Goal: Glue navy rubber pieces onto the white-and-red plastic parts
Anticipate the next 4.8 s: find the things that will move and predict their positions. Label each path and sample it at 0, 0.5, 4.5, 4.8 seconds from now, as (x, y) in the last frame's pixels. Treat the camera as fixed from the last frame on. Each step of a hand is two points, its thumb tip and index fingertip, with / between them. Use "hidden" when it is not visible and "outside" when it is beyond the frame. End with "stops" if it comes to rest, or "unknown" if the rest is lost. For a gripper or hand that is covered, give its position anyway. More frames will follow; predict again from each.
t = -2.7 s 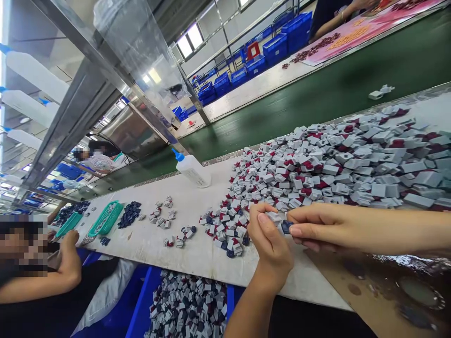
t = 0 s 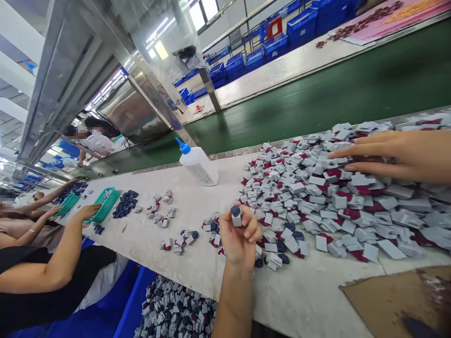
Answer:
white plastic part with navy cap: (236, 215) (209, 256) hidden hidden
left hand: (235, 207)/(239, 207) (205, 253)/(201, 243) unknown
right hand: (346, 174)/(327, 156) (307, 261)/(285, 232) unknown

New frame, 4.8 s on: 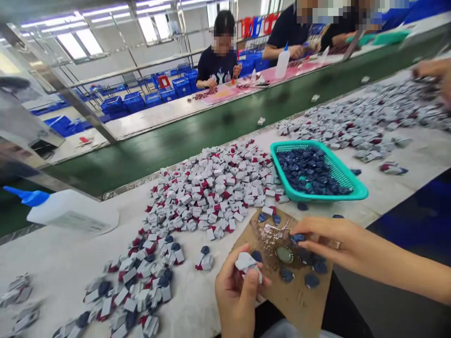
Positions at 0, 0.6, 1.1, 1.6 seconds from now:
white-and-red plastic part: (247, 265) (241, 257) (257, 273) (264, 275)
navy rubber piece: (297, 238) (285, 252) (278, 265) (278, 273)
left hand: (251, 262)/(248, 248) (245, 262)/(240, 241) (266, 279)/(262, 266) (270, 278)/(271, 275)
right hand: (297, 243)/(286, 240) (284, 256)/(296, 264) (278, 274)/(279, 267) (270, 280)/(284, 284)

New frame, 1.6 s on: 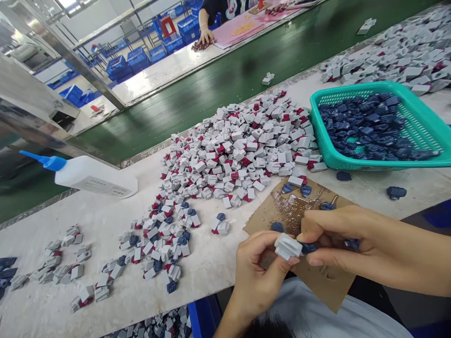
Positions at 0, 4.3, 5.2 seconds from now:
white-and-red plastic part: hidden (244, 224) (276, 230)
left hand: (298, 252)/(297, 247) (256, 224)/(246, 212) (293, 236)/(272, 220)
right hand: (299, 255)/(314, 258) (367, 177)/(349, 172) (303, 231)/(318, 237)

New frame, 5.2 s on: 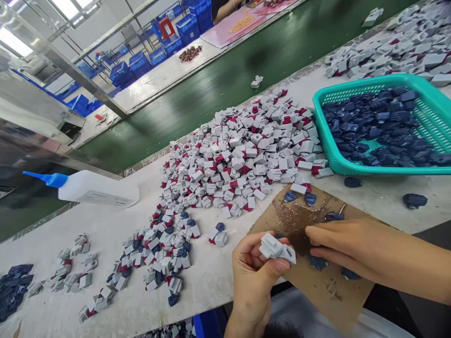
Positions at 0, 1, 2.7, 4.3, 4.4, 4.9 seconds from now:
white-and-red plastic part: (276, 250) (300, 258) hidden hidden hidden hidden
white-and-red plastic part: hidden hidden hidden (160, 144) (160, 181) (212, 260)
left hand: (293, 260)/(272, 236) (336, 284)/(295, 248) (199, 262)/(181, 243) (172, 139)/(167, 141) (165, 171)/(167, 172) (210, 260)/(211, 240)
right hand: (308, 243)/(325, 250) (326, 263)/(336, 259) unknown

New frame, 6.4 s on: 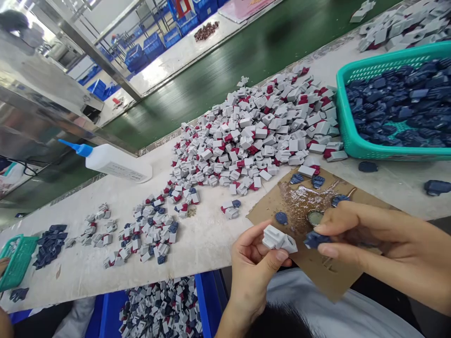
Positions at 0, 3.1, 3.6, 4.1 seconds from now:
white-and-red plastic part: (279, 240) (185, 255) stops
navy rubber piece: (316, 240) (191, 244) stops
white-and-red plastic part: hidden (158, 153) (248, 211) (272, 234)
navy rubber piece: hidden (417, 135) (360, 185) (322, 220)
left hand: (288, 250)/(270, 225) (161, 144)/(163, 147) (254, 217)/(241, 193) (286, 243)/(273, 230)
right hand: (323, 247)/(326, 241) (415, 141)/(374, 144) unknown

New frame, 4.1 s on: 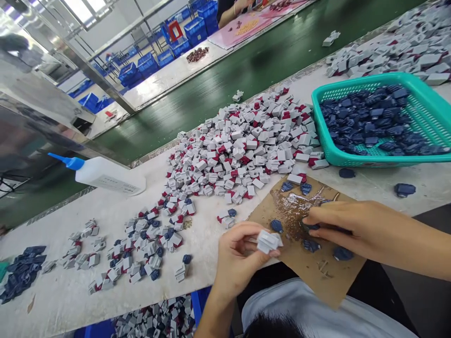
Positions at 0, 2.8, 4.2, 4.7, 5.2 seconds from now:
white-and-red plastic part: hidden (191, 119) (262, 228) (282, 238) (286, 242)
left hand: (282, 250)/(269, 238) (194, 116)/(192, 119) (270, 235)/(269, 236) (295, 253)/(282, 244) (301, 258)/(286, 248)

